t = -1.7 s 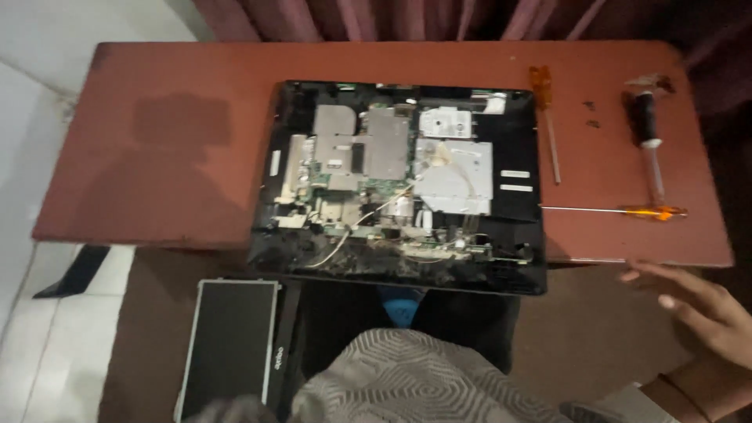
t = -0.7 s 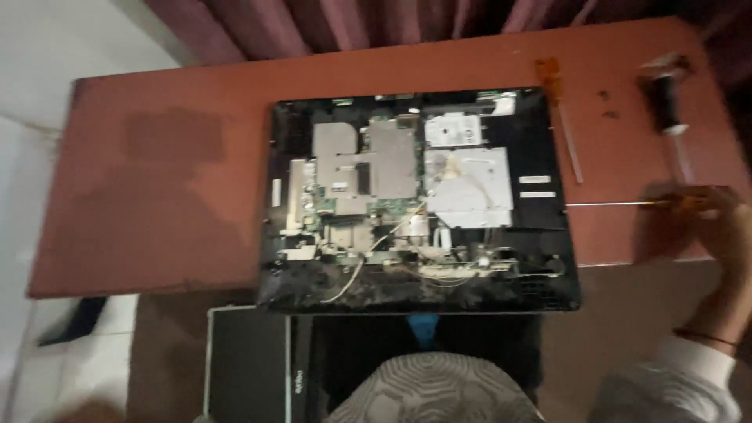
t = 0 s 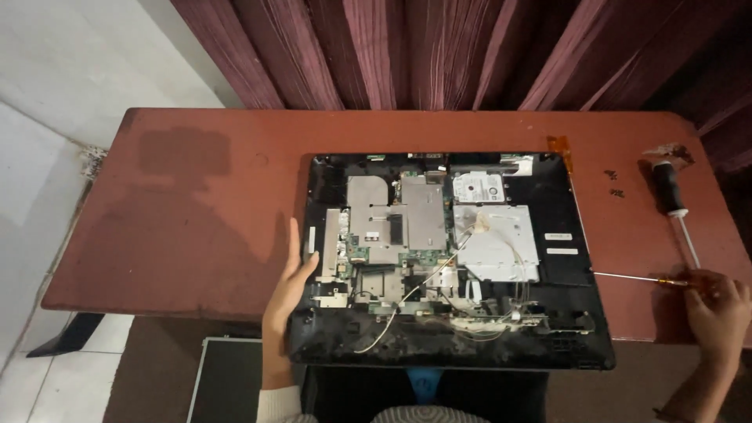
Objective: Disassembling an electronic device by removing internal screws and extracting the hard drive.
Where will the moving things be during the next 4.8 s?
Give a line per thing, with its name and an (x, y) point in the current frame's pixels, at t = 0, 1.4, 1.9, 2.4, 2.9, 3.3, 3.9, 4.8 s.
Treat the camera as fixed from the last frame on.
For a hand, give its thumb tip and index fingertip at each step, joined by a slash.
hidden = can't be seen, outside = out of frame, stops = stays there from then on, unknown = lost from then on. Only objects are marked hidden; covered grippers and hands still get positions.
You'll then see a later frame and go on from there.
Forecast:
orange-handled long screwdriver: (664, 281) (730, 290) (605, 185) (491, 162) (484, 167) (485, 174) (484, 173) (481, 187)
gray cable with taped connector: (438, 269) (389, 267) (356, 248) (385, 243) (385, 216) stops
thin loose wire bundle: (476, 334) (476, 334) (476, 334) (476, 334) (434, 278) (437, 291) (436, 277) (417, 266)
left hand: (314, 251)/(293, 219) (444, 237)/(459, 233) (295, 232)/(304, 247) (328, 253)/(357, 265) (415, 329)/(456, 370) (523, 336)/(522, 347) (442, 251)/(445, 245) (434, 213)/(453, 201)
right hand: (695, 292)/(700, 272) outside (663, 143)/(629, 145) (527, 120)/(504, 136) (515, 131)/(494, 140) (518, 143)/(497, 149) (520, 142)/(498, 148) (514, 173)/(479, 191)

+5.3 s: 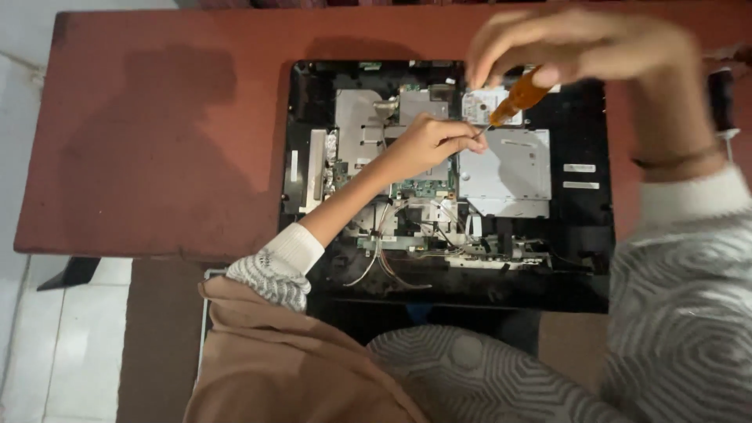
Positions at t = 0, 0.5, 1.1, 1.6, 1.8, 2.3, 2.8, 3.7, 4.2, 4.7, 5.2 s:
orange-handled long screwdriver: (508, 108) (494, 106) (477, 82) (503, 85) (495, 90) (512, 95) (507, 104) (530, 92) (702, 75) outside (734, 219)
left hand: (477, 146)/(487, 144) (485, 149)/(461, 144) (481, 127)/(480, 130) (482, 137)/(462, 134) (490, 142)/(490, 124) (499, 142)/(477, 131) (492, 152)/(480, 135) (440, 126)/(456, 121) (490, 149)/(500, 148) (610, 118)/(616, 114) (640, 127)/(632, 134)
right hand: (538, 83)/(478, 93) (489, 75)/(556, 61) (479, 27)/(509, 21) (564, 51)/outside (500, 53)/(517, 34) (520, 59)/(555, 47) (519, 74)/(539, 63) (560, 44)/(595, 26) outside outside outside

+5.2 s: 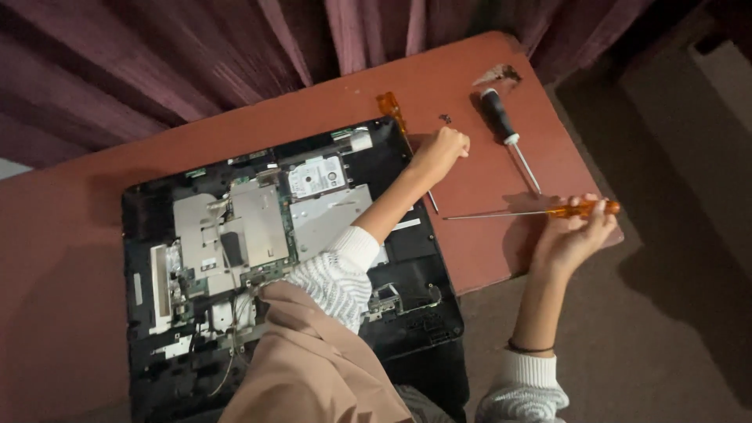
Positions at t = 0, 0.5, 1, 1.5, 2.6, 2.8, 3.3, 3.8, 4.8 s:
orange-handled long screwdriver: (550, 211) (543, 214) (539, 215) (538, 212) (532, 213) (536, 211) (513, 207) (496, 210) (496, 210)
silver optical drive: (329, 223) (329, 223) (329, 223) (329, 223) (329, 223) (329, 223) (329, 223) (329, 223) (379, 218)
left hand: (466, 150)/(462, 157) (462, 153)/(461, 155) (452, 154)/(458, 143) (257, 179)/(267, 173) (221, 210)/(234, 200) (222, 209)/(235, 200) (225, 211)/(234, 201) (235, 215)/(238, 201) (350, 270)/(348, 239)
right hand: (600, 204)/(602, 208) (591, 204)/(591, 211) (590, 204)/(589, 210) (589, 206)/(589, 203) (589, 206)/(588, 200) (597, 201)/(597, 199) (560, 198)/(568, 188) (540, 194)/(543, 179) (443, 217)/(431, 237)

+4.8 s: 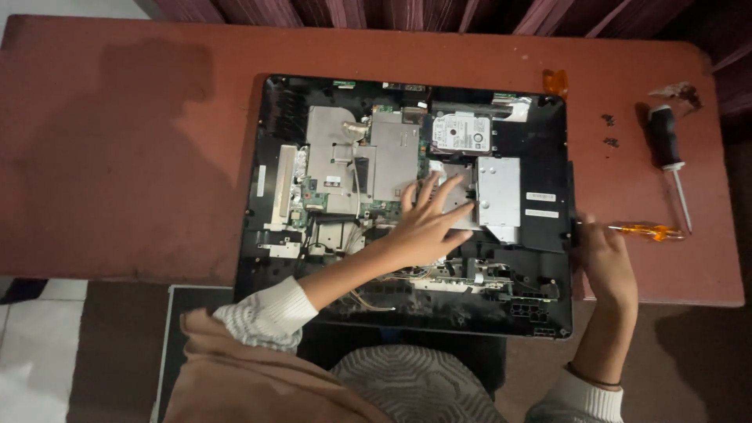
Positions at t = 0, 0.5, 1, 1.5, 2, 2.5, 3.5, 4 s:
silver optical drive: (517, 196) (578, 204) (707, 246) (454, 202) (43, 284) (196, 337) (194, 334) (192, 322)
left hand: (469, 236)/(471, 206) (405, 242)/(422, 217) (415, 274)/(434, 256) (434, 286)/(428, 229) (124, 347)/(72, 356) (194, 346)/(194, 350) (195, 333)/(184, 342) (17, 316)/outside
right hand: (589, 219)/(560, 233) (607, 242)/(609, 235) (718, 290)/(730, 277) (441, 287)/(478, 231) (421, 295)/(410, 271) (460, 282)/(453, 261) (423, 274)/(414, 253) (488, 264)/(481, 245)

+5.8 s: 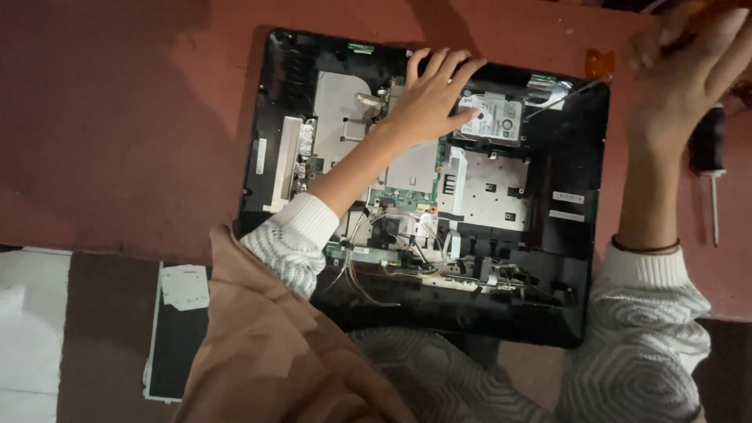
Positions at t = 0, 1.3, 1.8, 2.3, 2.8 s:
orange-handled long screwdriver: (629, 67) (628, 69) (629, 74) (630, 76) (658, 65)
right hand: (715, 10)/(677, 28) (713, 50)/(673, 42) (711, 52)/outside (719, 57)/(683, 10) outside/(678, 72)

